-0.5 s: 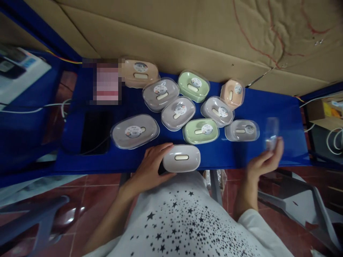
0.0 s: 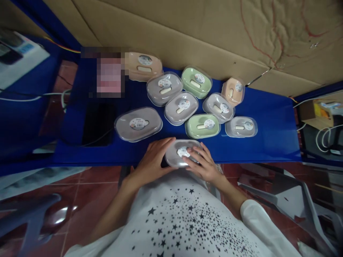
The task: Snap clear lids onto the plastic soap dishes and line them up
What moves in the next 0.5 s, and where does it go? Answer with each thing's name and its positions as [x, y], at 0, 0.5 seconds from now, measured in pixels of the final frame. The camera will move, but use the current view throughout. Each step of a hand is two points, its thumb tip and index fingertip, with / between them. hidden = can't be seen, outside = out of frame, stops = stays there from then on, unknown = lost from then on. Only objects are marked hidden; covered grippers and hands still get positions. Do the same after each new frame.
grey oval soap dish: [183, 154] [195, 158]
clear plastic lid with sticker: [183, 153] [197, 157]
right hand: [187, 167]/[183, 159] [199, 169]/[196, 163]

